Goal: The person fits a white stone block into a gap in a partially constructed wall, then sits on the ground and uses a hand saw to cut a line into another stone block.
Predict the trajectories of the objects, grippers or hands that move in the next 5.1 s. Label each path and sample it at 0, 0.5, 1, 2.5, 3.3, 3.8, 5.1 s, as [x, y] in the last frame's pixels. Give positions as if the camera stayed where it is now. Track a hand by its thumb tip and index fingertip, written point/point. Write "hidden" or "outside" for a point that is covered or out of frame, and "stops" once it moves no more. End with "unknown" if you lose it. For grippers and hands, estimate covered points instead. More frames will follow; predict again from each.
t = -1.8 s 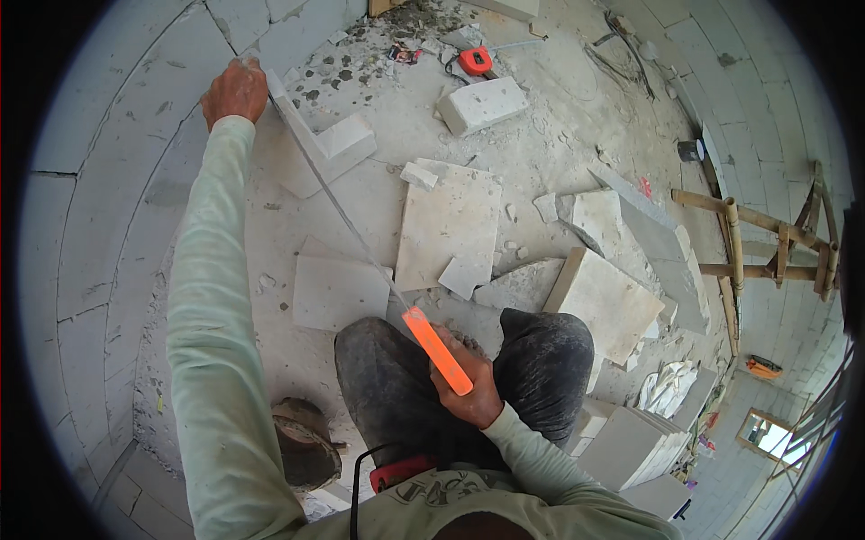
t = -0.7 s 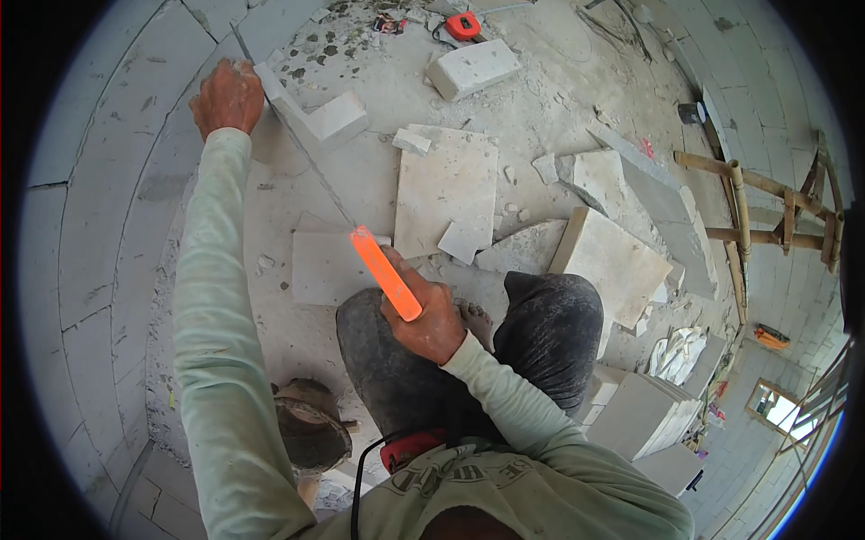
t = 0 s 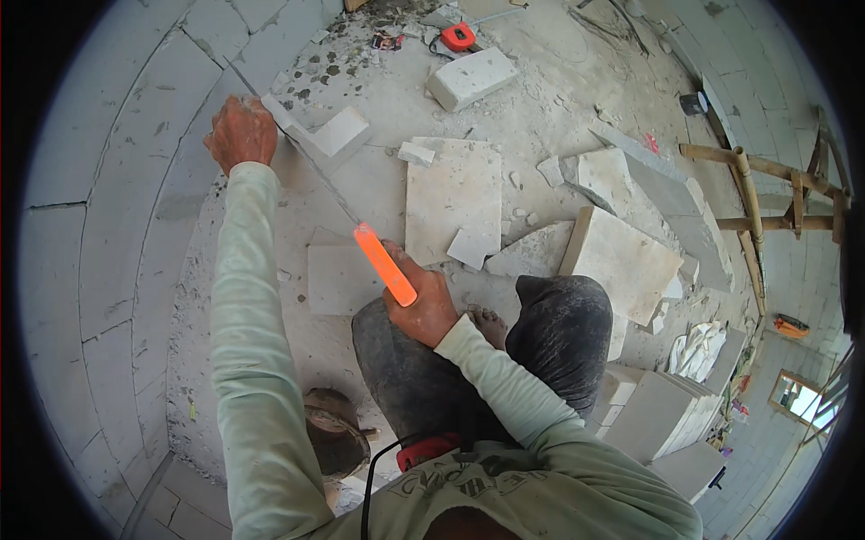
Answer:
hand saw with orange handle: [343, 205] [353, 241] [363, 255] [353, 237] [356, 223] [373, 246] [376, 247]
L-shaped white stone block: [303, 142] [294, 146] [288, 147] [285, 147] [279, 134] stops
left hand: [253, 94]/[243, 99] [246, 96]/[237, 101] [232, 87]/[224, 94] [238, 92]/[229, 97] [229, 70]/[218, 76] [213, 59]/[205, 72] [227, 58]/[217, 71]
right hand: [392, 285]/[390, 239] [407, 335]/[401, 280] [413, 333]/[409, 280] [404, 320]/[402, 271] [402, 297]/[399, 249] [416, 298]/[409, 259] [416, 304]/[410, 256]

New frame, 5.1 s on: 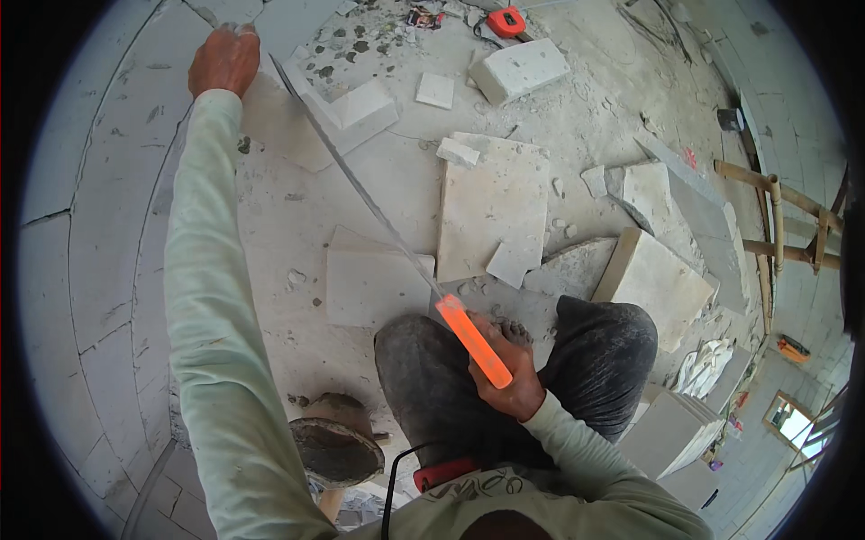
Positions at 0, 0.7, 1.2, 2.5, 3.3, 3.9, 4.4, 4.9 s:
hand saw with orange handle: [419, 267] [389, 240] [427, 282] [401, 242] [368, 190] [421, 267] [417, 237] [384, 206]
left hand: [243, 29]/[231, 44] [256, 66]/[245, 72] [257, 56]/[243, 63] [250, 58]/[238, 67] [251, 56]/[237, 62] [231, 43]/[221, 49] [234, 26]/[224, 38] [228, 25]/[216, 37]
right hand: [459, 334]/[460, 283] [448, 330]/[444, 280] [470, 361]/[475, 310] [446, 317]/[446, 278] [425, 281]/[430, 237] [455, 334]/[460, 286] [460, 317]/[463, 270] [440, 298]/[440, 257]

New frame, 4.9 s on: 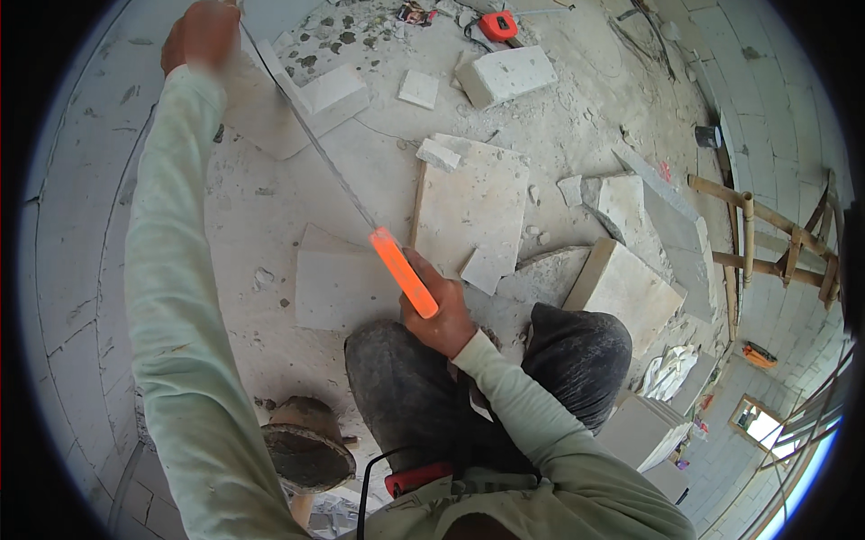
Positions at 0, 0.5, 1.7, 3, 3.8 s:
hand saw with orange handle: [359, 208] [345, 169] [396, 257] [392, 252] [340, 177]
right hand: [414, 306]/[416, 265] [393, 267]/[396, 224] [432, 322]/[434, 281] [431, 320]/[433, 281] [400, 273]/[401, 240]

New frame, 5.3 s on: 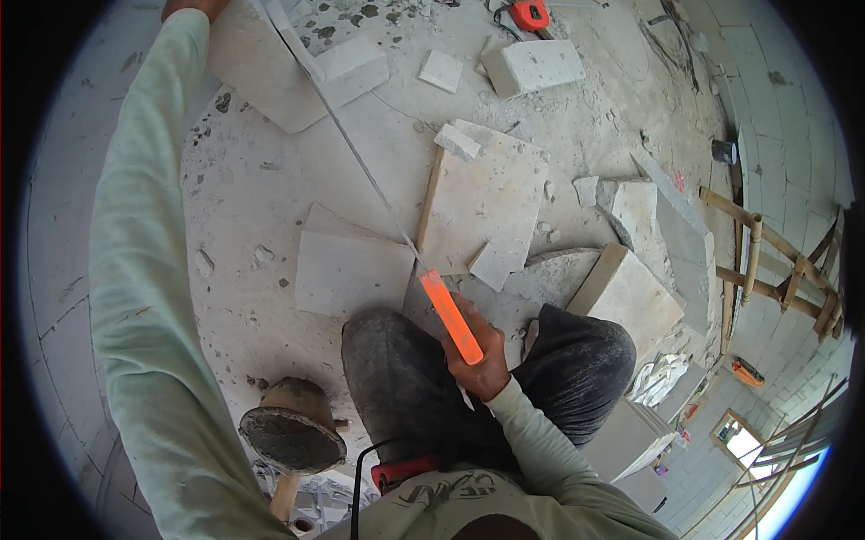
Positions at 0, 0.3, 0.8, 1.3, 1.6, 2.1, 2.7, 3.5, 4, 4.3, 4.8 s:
hand saw with orange handle: [406, 238] [364, 153] [367, 170] [387, 201] [373, 144] [367, 156] [381, 221] [377, 185] [369, 170] [387, 146] [368, 156]
L-shaped white stone block: [284, 76] [296, 74] [296, 75] [288, 75] [305, 68] [304, 73] [268, 82] [294, 84] [291, 73] [324, 69] [299, 74]
right hand: [445, 315]/[452, 275] [405, 247]/[411, 211] [411, 265]/[421, 224] [432, 287]/[435, 248] [409, 232]/[418, 195] [410, 252]/[415, 217] [414, 304]/[423, 262] [416, 273]/[423, 233] [417, 265]/[420, 229] [419, 243]/[421, 209] [412, 239]/[417, 208]

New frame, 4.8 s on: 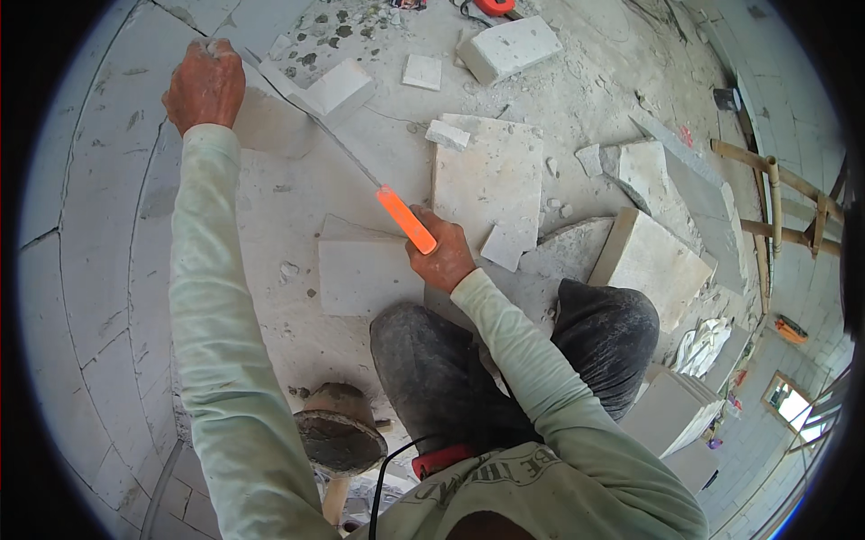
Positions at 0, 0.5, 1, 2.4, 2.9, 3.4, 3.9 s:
hand saw with orange handle: [364, 170] [390, 181] [367, 192] [577, 203] [599, 217] [603, 312] [634, 319]
L-shaped white stone block: [284, 111] [281, 119] [278, 120] [269, 119] [208, 234] [306, 303] [392, 249]
left hand: [219, 46]/[209, 56] [217, 46]/[207, 52] [212, 50]/[203, 57] [262, 109]/[206, 90] [177, 185]/[129, 120] [329, 240]/[316, 167] [446, 219]/[426, 173]
right hand: [418, 239]/[419, 210] [436, 255]/[436, 234] [416, 266]/[416, 228] [619, 319]/[621, 323] [636, 330]/[631, 326] [628, 395]/[629, 394] [640, 419]/[642, 407]

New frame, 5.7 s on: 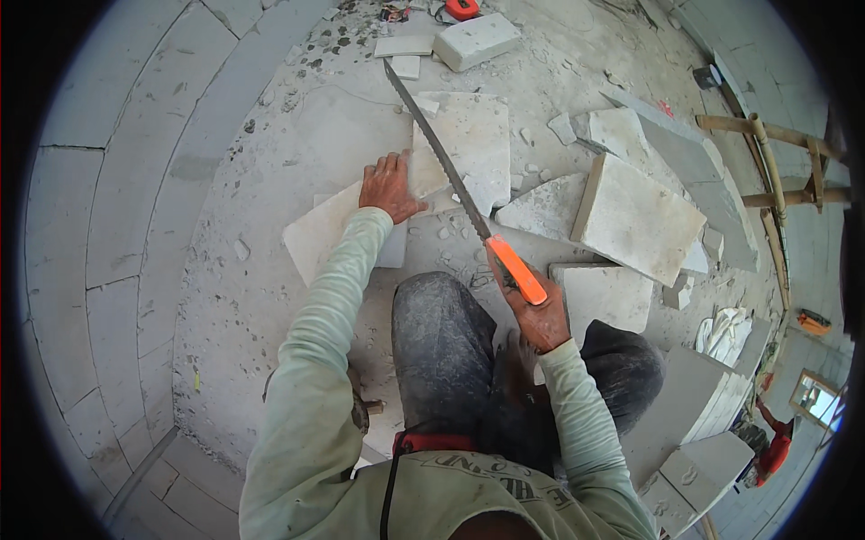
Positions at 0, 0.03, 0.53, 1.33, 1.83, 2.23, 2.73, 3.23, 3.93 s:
hand saw with orange handle: [470, 209] [471, 208] [480, 230] [497, 256] [472, 221] [465, 215] [477, 230] [494, 246] [496, 230]
L-shaped white stone block: [338, 224] [337, 223] [360, 204] [352, 206] [350, 215] [346, 210] [361, 186] [347, 191] [346, 198]
left hand: [422, 202]/[408, 146] [422, 203]/[407, 147] [413, 203]/[400, 148] [422, 198]/[406, 142] [418, 202]/[402, 146] [402, 198]/[388, 143] [394, 184]/[382, 136] [395, 189]/[376, 137] [405, 184]/[378, 135]
right hand: [514, 290]/[513, 255] [514, 290]/[513, 255] [520, 325]/[521, 286] [538, 342]/[542, 302] [514, 305]/[512, 268] [502, 299]/[504, 258] [516, 320]/[513, 274] [538, 327]/[537, 285] [542, 302]/[538, 261]

